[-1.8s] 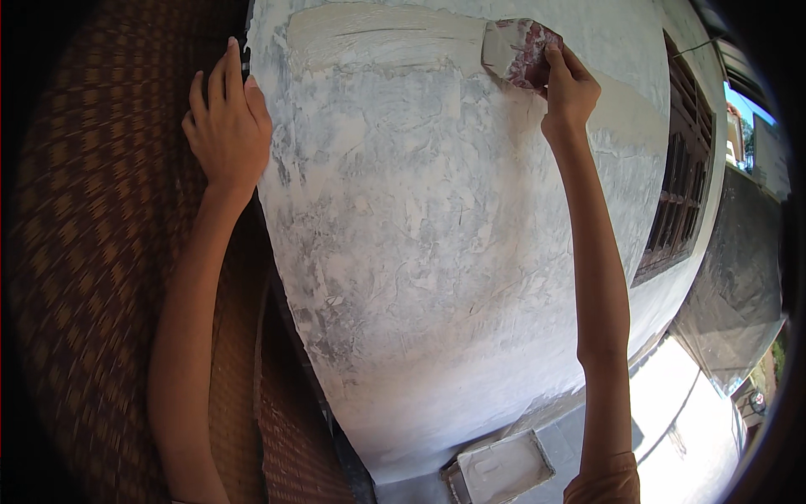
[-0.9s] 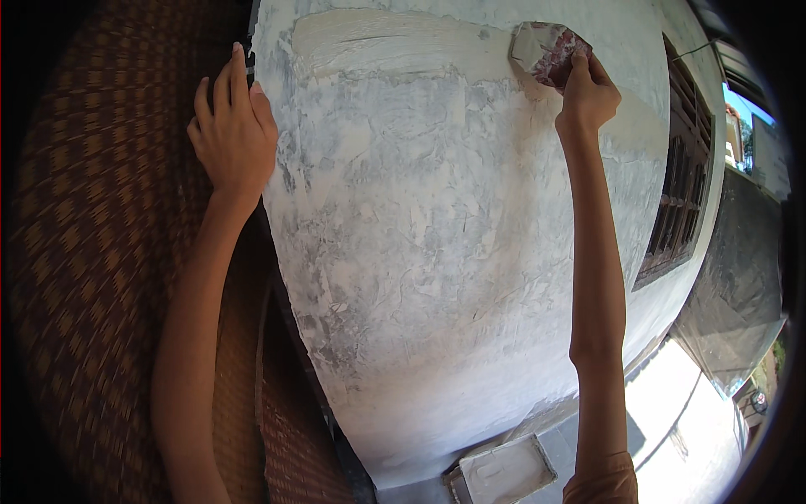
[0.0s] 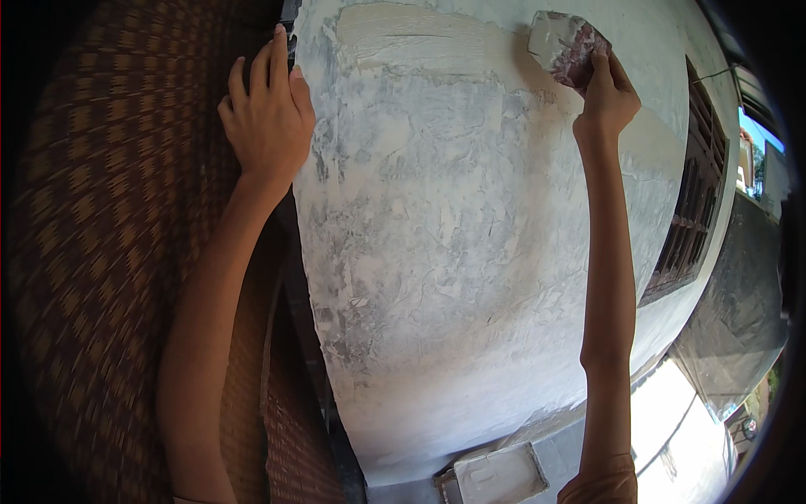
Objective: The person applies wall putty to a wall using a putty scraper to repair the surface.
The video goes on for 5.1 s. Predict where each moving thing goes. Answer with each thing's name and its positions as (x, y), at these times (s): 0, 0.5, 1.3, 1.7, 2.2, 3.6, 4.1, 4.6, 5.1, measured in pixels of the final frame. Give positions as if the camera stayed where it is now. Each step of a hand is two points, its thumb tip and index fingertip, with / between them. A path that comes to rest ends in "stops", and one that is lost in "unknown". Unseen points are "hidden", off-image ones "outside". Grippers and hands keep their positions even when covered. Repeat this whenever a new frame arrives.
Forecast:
red putty scraper: (568, 50) (479, 43) (590, 128) (616, 287) (556, 416) (504, 499) (502, 501) (510, 491) (515, 492)
left hand: (297, 74)/(284, 32) (293, 77)/(282, 32) (378, 132)/(367, 63) (501, 314)/(491, 271) (472, 441)/(452, 427) outside outside outside outside
right hand: (597, 49)/(593, 45) (512, 33)/(516, 31) (632, 126)/(620, 114) (644, 277)/(632, 264) (568, 407)/(565, 403) (515, 495)/(505, 495) (506, 497)/(501, 496) (511, 485)/(506, 481) (521, 487)/(517, 484)

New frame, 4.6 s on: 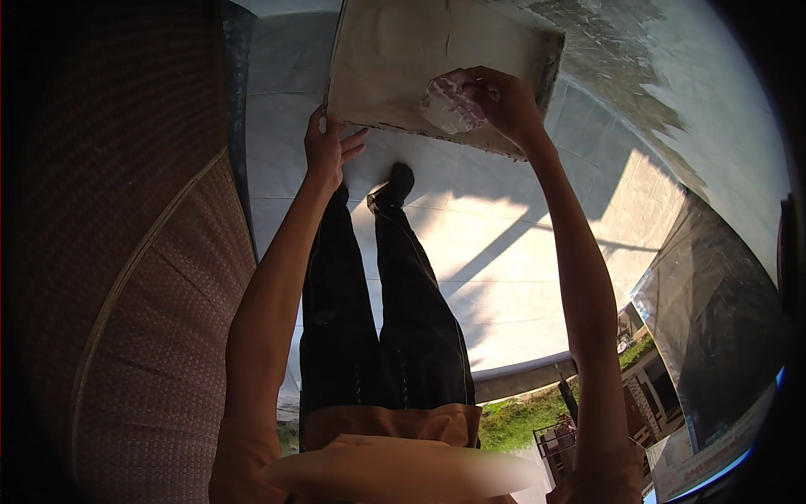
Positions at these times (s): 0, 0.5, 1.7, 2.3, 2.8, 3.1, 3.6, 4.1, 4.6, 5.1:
red putty scraper: (456, 102) (462, 112) outside hidden hidden hidden hidden hidden hidden hidden
left hand: (332, 108)/(330, 105) (321, 109)/(320, 113) outside unknown
right hand: (466, 90)/(462, 72) (481, 110)/(478, 99) (591, 14)/(565, 0) unknown

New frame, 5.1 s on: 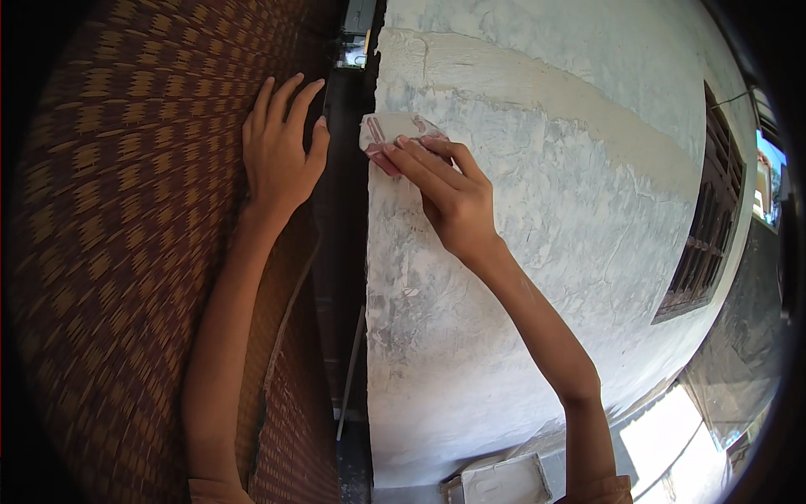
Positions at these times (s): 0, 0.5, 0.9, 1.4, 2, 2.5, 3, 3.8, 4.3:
red putty scraper: (398, 141) (432, 40) (463, 36) (493, 52) (431, 45) (422, 40) (471, 57) (451, 63) (462, 48)
left hand: (315, 119)/(318, 81) (314, 116)/(319, 78) (310, 113)/(316, 75) (314, 111)/(318, 76) (325, 114)/(330, 79) (316, 105)/(321, 64) (334, 94)/(337, 52) (350, 86)/(348, 49) (356, 84)/(352, 47)
right hand: (409, 173)/(384, 153) (457, 24)/(475, 11) (486, 23)/(504, 12) (521, 47)/(531, 32) (455, 32)/(473, 18) (450, 21)/(461, 10) (495, 47)/(510, 33) (477, 52)/(496, 38) (489, 39)/(501, 25)

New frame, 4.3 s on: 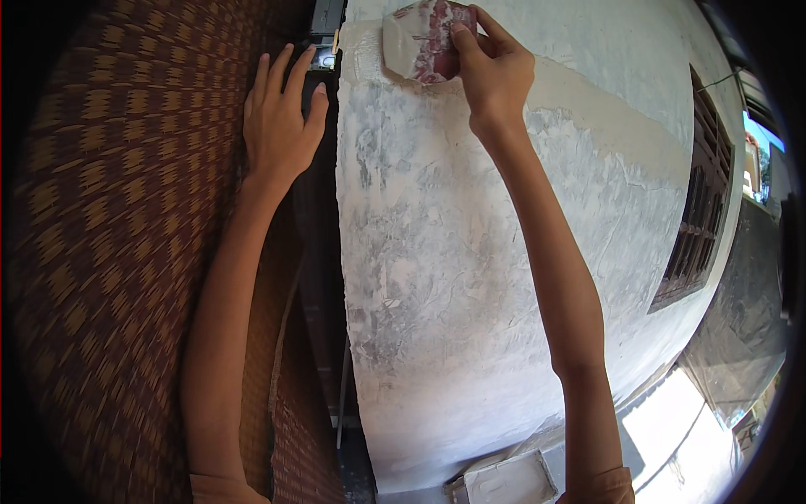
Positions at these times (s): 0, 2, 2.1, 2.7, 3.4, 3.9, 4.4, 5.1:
red putty scraper: (428, 42) (469, 59) (508, 71) (404, 31) (456, 33) (481, 56) (547, 87) (539, 85)
left hand: (318, 89)/(312, 50) (306, 112)/(305, 76) (303, 113)/(300, 77) (298, 102)/(292, 65) (289, 105)/(284, 71) (298, 106)/(293, 73) (295, 112)/(293, 77) (306, 106)/(304, 72)
right hand: (456, 29)/(469, 14) (507, 53)/(518, 39) (541, 67)/(550, 56) (439, 12)/(452, 1) (476, 19)/(494, 10) (508, 50)/(518, 38) (567, 82)/(577, 73) (563, 84)/(569, 71)

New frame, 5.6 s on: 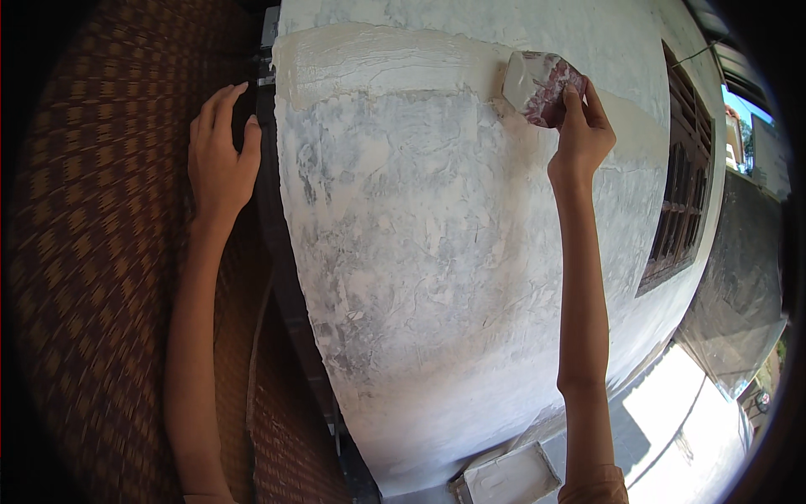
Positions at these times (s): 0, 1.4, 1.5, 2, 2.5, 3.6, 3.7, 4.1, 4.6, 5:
red putty scraper: (543, 88) (520, 83) (565, 97) (493, 87) (531, 98) (333, 52) (379, 50) (433, 67) (498, 76) (524, 83)
right hand: (563, 85)/(571, 73) (548, 81)/(556, 72) (579, 93)/(586, 84) (522, 81)/(529, 68) (555, 92)/(564, 82) (366, 25)/(383, 9) (424, 30)/(442, 17) (467, 56)/(483, 42) (526, 71)/(537, 58) (545, 81)/(553, 67)

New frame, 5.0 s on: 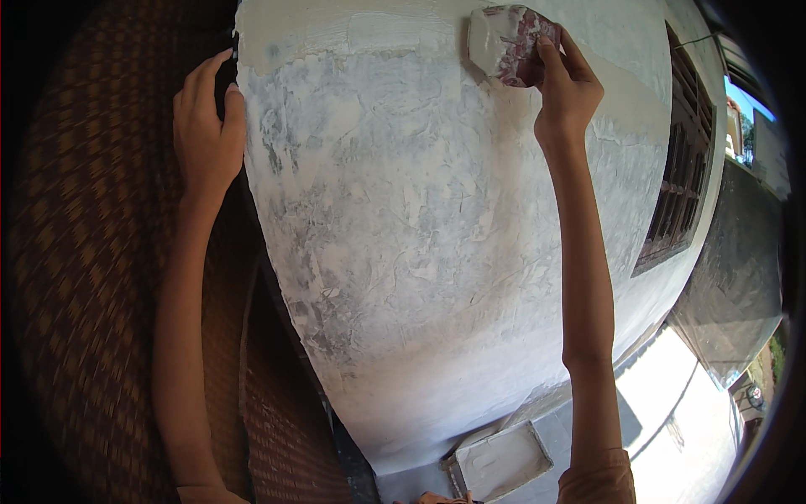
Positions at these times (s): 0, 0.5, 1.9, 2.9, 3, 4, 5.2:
red putty scraper: (513, 45) (525, 47) (568, 80) (550, 64) (555, 67) (611, 204) (520, 469)
left hand: (231, 91)/(228, 55) (224, 88)/(220, 54) (222, 90)/(217, 56) (236, 83)/(231, 46) (238, 82)/(233, 45) (433, 224)/(411, 152) outside
right hand: (535, 42)/(544, 29) (546, 45)/(554, 33) (588, 78)/(595, 69) (573, 61)/(585, 56) (576, 63)/(588, 58) (637, 200)/(626, 186) (525, 465)/(522, 461)

